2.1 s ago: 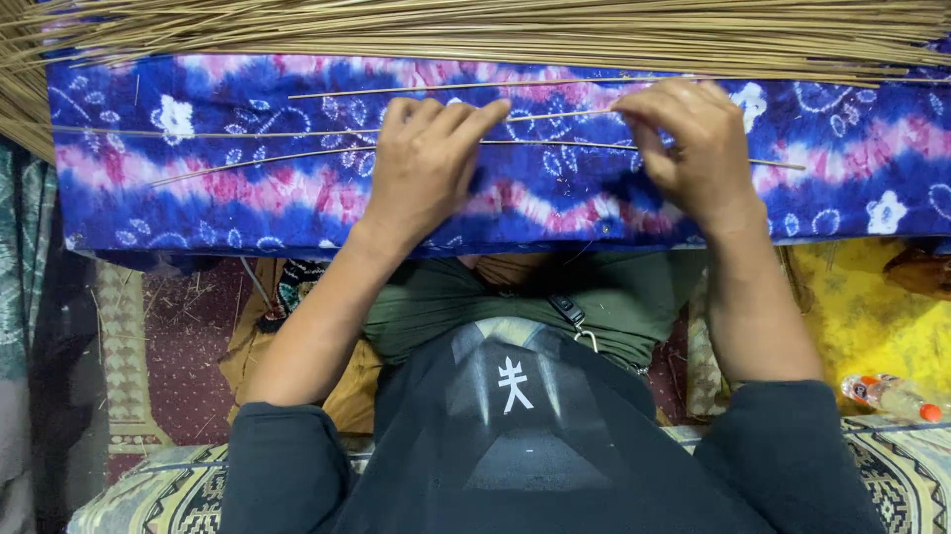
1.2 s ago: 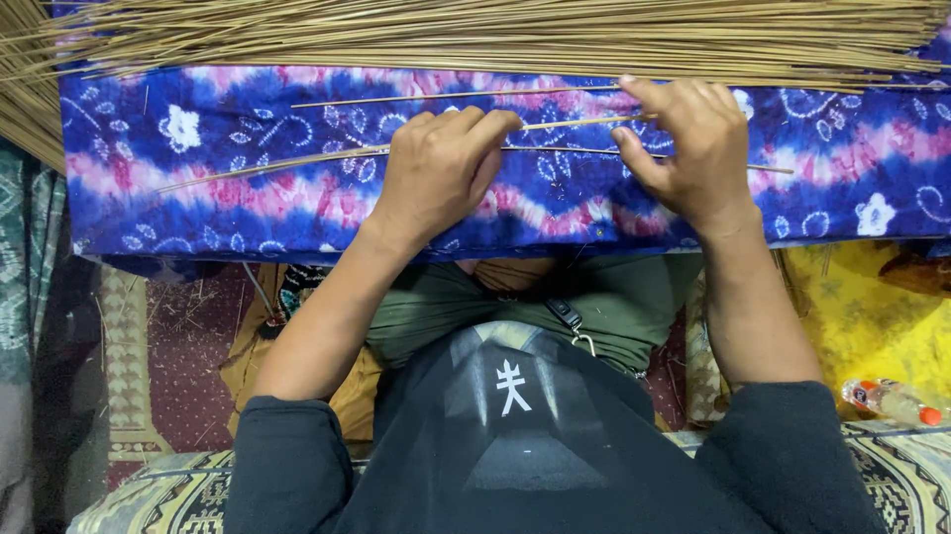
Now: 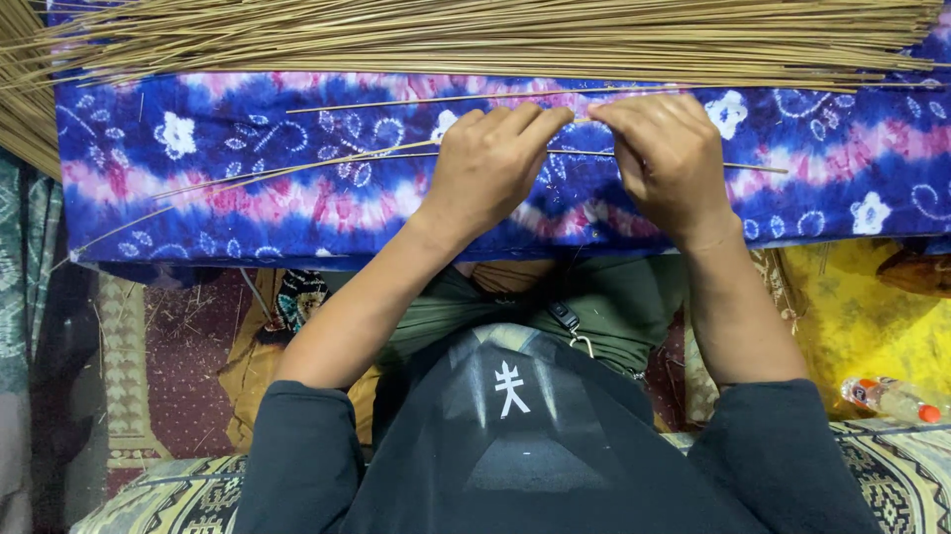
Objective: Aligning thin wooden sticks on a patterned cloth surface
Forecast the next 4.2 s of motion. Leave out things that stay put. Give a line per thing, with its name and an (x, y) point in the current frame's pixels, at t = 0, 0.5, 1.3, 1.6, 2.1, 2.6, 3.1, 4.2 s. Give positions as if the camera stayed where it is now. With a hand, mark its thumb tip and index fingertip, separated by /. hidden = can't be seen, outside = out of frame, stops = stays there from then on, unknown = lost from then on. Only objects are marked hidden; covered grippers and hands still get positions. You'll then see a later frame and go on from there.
thin wooden stick: (357, 156) (343, 162) (353, 156) (346, 147) (334, 150) (330, 163) (340, 164) (375, 162)
left hand: (545, 128)/(562, 113) (556, 120)/(567, 110) (549, 132)/(567, 115) (540, 132)/(555, 110) (542, 146)/(550, 137) (532, 146)/(553, 128) (552, 154)/(553, 149) (543, 138)/(569, 119)
right hand: (619, 122)/(594, 110) (615, 117)/(594, 107) (611, 121)/(590, 109) (623, 122)/(604, 109) (588, 130)/(597, 125) (604, 128)/(588, 121) (595, 145)/(590, 135) (650, 124)/(620, 114)

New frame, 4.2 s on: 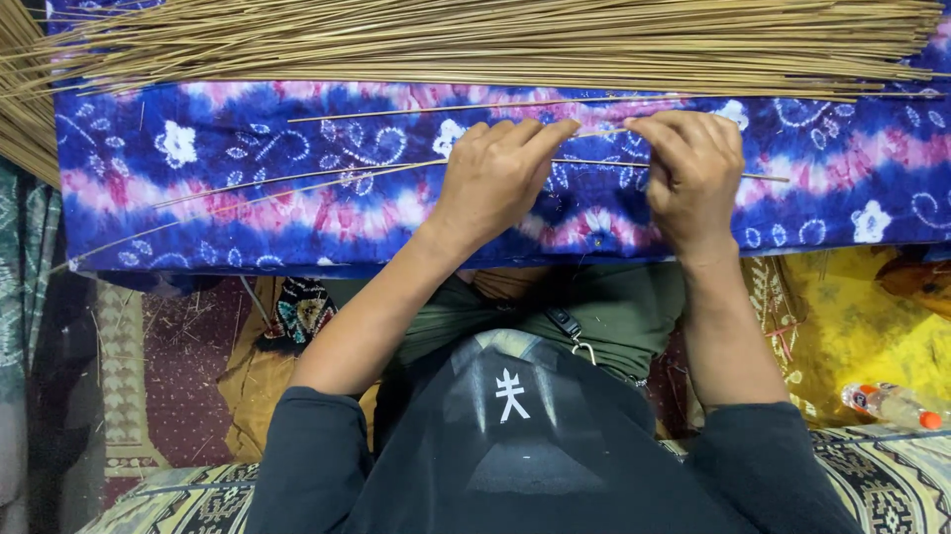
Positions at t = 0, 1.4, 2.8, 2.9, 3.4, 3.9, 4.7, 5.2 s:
thin wooden stick: (379, 172) (474, 153) (599, 146) (598, 148) (586, 147) (568, 148) (523, 141) (564, 122)
left hand: (547, 148)/(573, 130) (533, 156)/(564, 135) (527, 162)/(553, 147) (521, 160)/(544, 148) (504, 160)/(527, 148) (491, 152)/(511, 142) (464, 149)/(494, 132) (455, 148)/(479, 120)
right hand: (654, 135)/(625, 125) (610, 145)/(591, 139) (604, 154)/(594, 147) (598, 154)/(590, 145) (591, 150)/(580, 145) (595, 141)/(585, 141) (598, 133)/(572, 129) (580, 126)/(551, 122)

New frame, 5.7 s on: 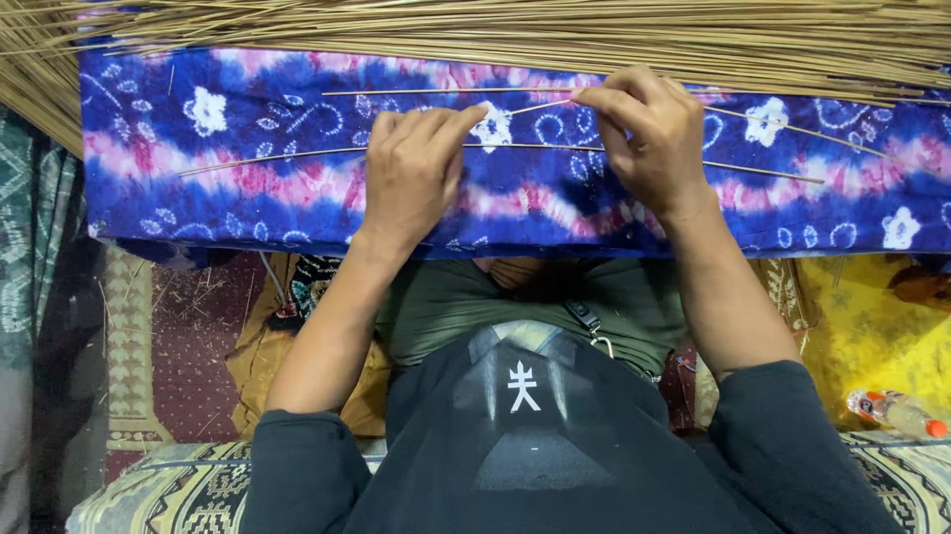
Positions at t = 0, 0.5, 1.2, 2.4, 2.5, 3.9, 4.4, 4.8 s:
thin wooden stick: (580, 101) (592, 99) (597, 139) (691, 137) (692, 134) (677, 125) (640, 120) (623, 108)
left hand: (457, 129)/(483, 107) (440, 145)/(473, 110) (442, 154)/(459, 135) (452, 138)/(465, 124) (452, 138)/(463, 123) (435, 134)/(455, 109) (445, 131)/(458, 115) (421, 127)/(436, 107)
right hand: (594, 103)/(573, 98) (558, 111)/(533, 99) (503, 137)/(490, 138) (506, 124)/(495, 121) (508, 122)/(495, 119) (496, 116)/(480, 115) (500, 112)/(476, 112) (500, 105)/(478, 103)

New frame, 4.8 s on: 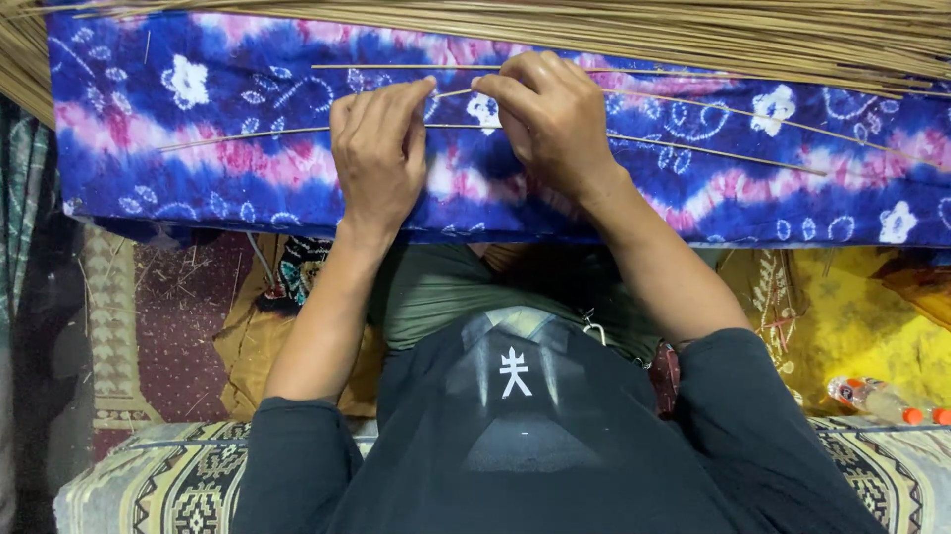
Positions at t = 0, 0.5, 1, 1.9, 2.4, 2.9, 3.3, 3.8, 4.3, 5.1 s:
thin wooden stick: (632, 93) (613, 94) (603, 92) (630, 106) (658, 114) (664, 111) (664, 116) (646, 119) (629, 112) (601, 106)
left hand: (418, 106)/(434, 85) (410, 110)/(421, 93) (401, 116)/(401, 105) (395, 112)/(394, 103) (387, 119)/(398, 109) (377, 132)/(394, 102) (376, 130)/(392, 102) (376, 128)/(394, 103) (381, 118)/(396, 92) (385, 120)/(398, 100)
right hand: (502, 85)/(479, 82) (467, 88)/(447, 86) (447, 99)/(422, 98) (434, 99)/(409, 95) (429, 103)/(410, 106) (434, 103)/(412, 101) (436, 106)/(413, 104) (445, 103)/(423, 96) (453, 101)/(428, 99) (443, 106)/(418, 103)

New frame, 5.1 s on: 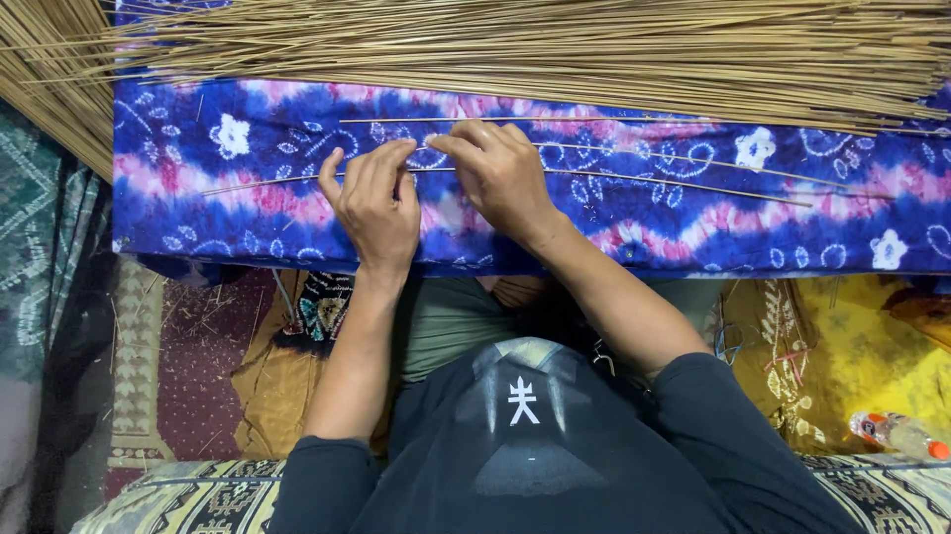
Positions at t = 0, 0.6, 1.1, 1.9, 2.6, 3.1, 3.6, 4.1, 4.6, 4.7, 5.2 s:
thin wooden stick: (594, 147) (567, 141) (548, 146) (502, 140) (474, 138) (473, 139) (452, 134) (437, 137) (423, 140) (422, 150) (409, 149)
left hand: (404, 163)/(416, 145) (409, 161)/(419, 140) (419, 159)/(431, 141) (414, 155)/(430, 132) (423, 152)/(441, 136) (433, 149)/(449, 134) (434, 143)/(447, 127) (440, 143)/(452, 124) (456, 149)/(464, 126) (470, 148)/(478, 125) (474, 148)/(489, 129)
right hand: (455, 150)/(433, 147) (457, 145)/(438, 145) (459, 147)/(441, 146) (476, 140)/(457, 138) (479, 143)/(461, 138) (489, 145)/(467, 131) (495, 137)/(480, 126) (507, 138)/(484, 126) (517, 140)/(495, 129) (514, 144)/(490, 135) (522, 145)/(500, 128)

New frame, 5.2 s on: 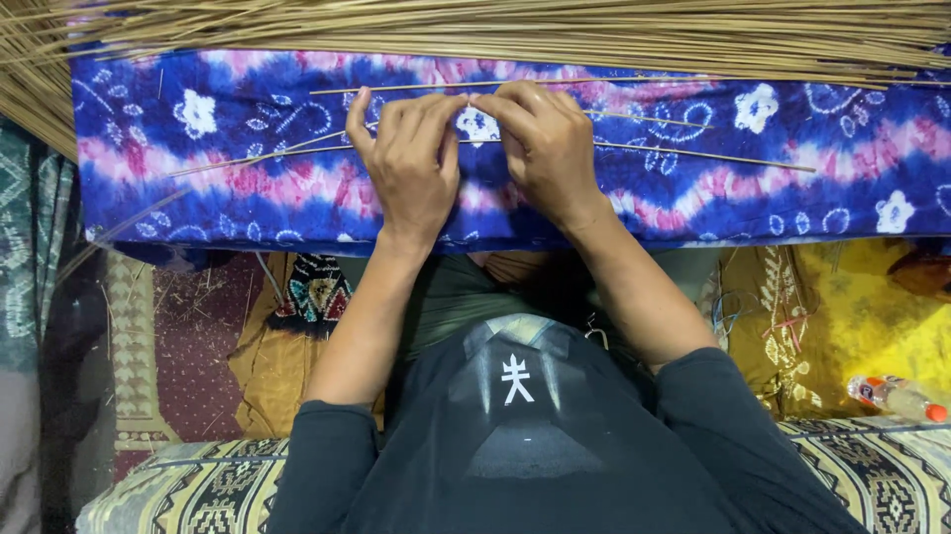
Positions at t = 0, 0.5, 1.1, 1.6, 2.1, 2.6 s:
thin wooden stick: (379, 123) (360, 126) (358, 129) (364, 138) (330, 155) (272, 164)
left hand: (450, 119)/(464, 98) (453, 117)/(467, 100) (462, 125)/(483, 99) (484, 131)/(509, 103) (495, 138)/(517, 114) (525, 141)/(534, 122)
right hand: (501, 114)/(475, 97) (519, 115)/(495, 94) (539, 117)/(511, 107) (541, 117)/(520, 109) (542, 123)/(532, 114) (554, 139)/(554, 128)

